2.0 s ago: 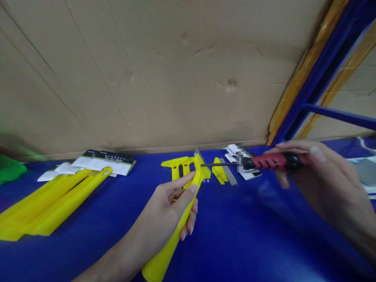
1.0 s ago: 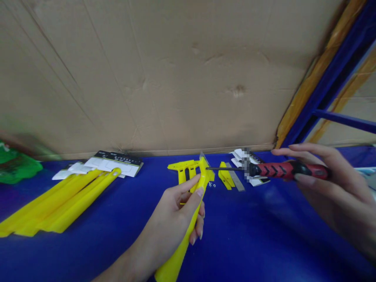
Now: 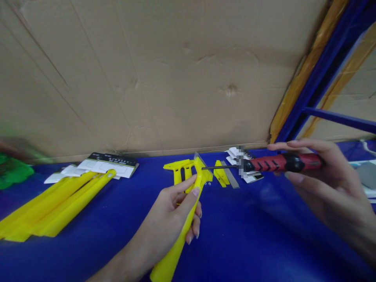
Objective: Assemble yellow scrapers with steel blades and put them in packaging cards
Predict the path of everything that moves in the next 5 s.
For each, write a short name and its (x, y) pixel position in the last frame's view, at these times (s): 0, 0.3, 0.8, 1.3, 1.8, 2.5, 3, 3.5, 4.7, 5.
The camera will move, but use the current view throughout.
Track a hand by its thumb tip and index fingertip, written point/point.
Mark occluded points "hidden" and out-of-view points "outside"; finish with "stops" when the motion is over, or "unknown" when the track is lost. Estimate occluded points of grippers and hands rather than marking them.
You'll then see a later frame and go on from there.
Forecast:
red and black screwdriver: (264, 164) (268, 168) (283, 166) (278, 147) (256, 164) (249, 172) (235, 186) (221, 197) (227, 200) (227, 200)
yellow scraper handle: (184, 226) (187, 229) (188, 231) (178, 195) (169, 186) (169, 186) (169, 187) (168, 187) (183, 191) (186, 187)
steel scraper blade: (201, 160) (204, 162) (211, 163) (214, 146) (201, 162) (201, 163) (199, 166) (199, 166) (220, 176) (223, 174)
yellow clamp plate: (202, 169) (205, 172) (211, 172) (209, 155) (196, 164) (196, 166) (194, 168) (194, 168) (214, 177) (217, 176)
left hand: (204, 188)/(198, 178) (209, 189)/(200, 179) (212, 189)/(202, 177) (198, 179)/(199, 163) (176, 184)/(190, 166) (174, 186)/(188, 168) (175, 186)/(186, 170) (173, 188)/(186, 170) (185, 193)/(206, 179) (186, 191)/(209, 177)
right hand: (283, 165)/(285, 147) (288, 164)/(288, 145) (299, 160)/(310, 149) (299, 145)/(306, 140) (270, 160)/(271, 158) (258, 173)/(257, 166) (239, 188)/(227, 186) (222, 212)/(210, 197) (211, 176)/(221, 182) (214, 173)/(224, 181)

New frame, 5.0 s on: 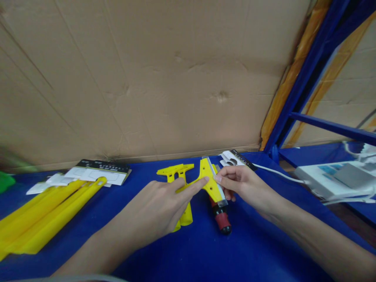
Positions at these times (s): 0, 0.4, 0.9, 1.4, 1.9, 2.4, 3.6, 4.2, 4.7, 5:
yellow scraper handle: (179, 193) (181, 191) (170, 185) (172, 186) (178, 188) (169, 182) (141, 192) (159, 203) (153, 205) (153, 205)
steel scraper blade: (216, 179) (224, 172) (224, 178) (222, 175) hidden hidden hidden hidden hidden hidden
yellow clamp plate: (210, 181) (214, 180) (200, 171) (202, 173) (208, 176) (217, 173) (211, 179) hidden hidden hidden
left hand: (180, 197)/(203, 182) (180, 195)/(204, 181) (174, 185)/(192, 171) (174, 189)/(194, 174) (178, 193)/(199, 178) (176, 184)/(191, 170) (159, 177)/(164, 165) (164, 184)/(168, 174) (110, 183)/(114, 182) (80, 199)/(93, 183)
right hand: (206, 179)/(216, 186) (220, 170)/(226, 176) (225, 176)/(223, 180) (225, 179)/(223, 187) (212, 172)/(213, 167) (218, 174)/(216, 168) (207, 175)/(207, 179) (187, 184)/(186, 191) (167, 188)/(168, 198) (153, 189)/(154, 199)

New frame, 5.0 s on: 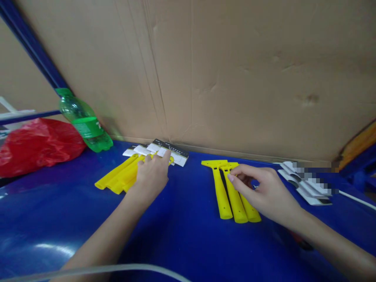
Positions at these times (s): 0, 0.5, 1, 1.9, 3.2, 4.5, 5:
red and black screwdriver: (289, 217) (289, 217) (289, 217) (289, 217) (289, 217) (289, 217) (301, 190)
yellow scraper with blade: (147, 174) (202, 167) (244, 177) (285, 176) (352, 139) (218, 194) (214, 201)
black and white packaging card: (169, 152) (230, 150) (265, 184) (288, 185) (321, 165) (314, 172) (314, 172)
left hand: (161, 167)/(167, 158) (207, 168)/(215, 162) (243, 181)/(259, 167) (279, 204)/(297, 170) (341, 179)/(315, 160) (258, 179)/(245, 176) (240, 175)/(236, 174)
right hand: (232, 176)/(230, 185) (273, 157)/(267, 154) (287, 184)/(276, 170) (334, 187)/(314, 179) outside (282, 186)/(295, 196) (295, 192)/(313, 196)

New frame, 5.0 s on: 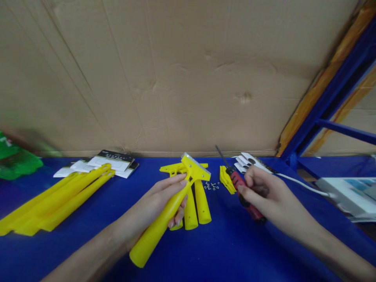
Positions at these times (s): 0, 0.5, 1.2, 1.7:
red and black screwdriver: (240, 185) (255, 187) (260, 186) (267, 184)
yellow scraper with blade: (169, 212) (162, 216) (175, 219) (193, 223)
left hand: (188, 180)/(190, 178) (189, 179)/(183, 207) (202, 181)/(195, 198) (221, 185)/(206, 203)
right hand: (236, 187)/(249, 189) (249, 193)/(243, 181) (263, 179)/(254, 178) (275, 177)/(271, 167)

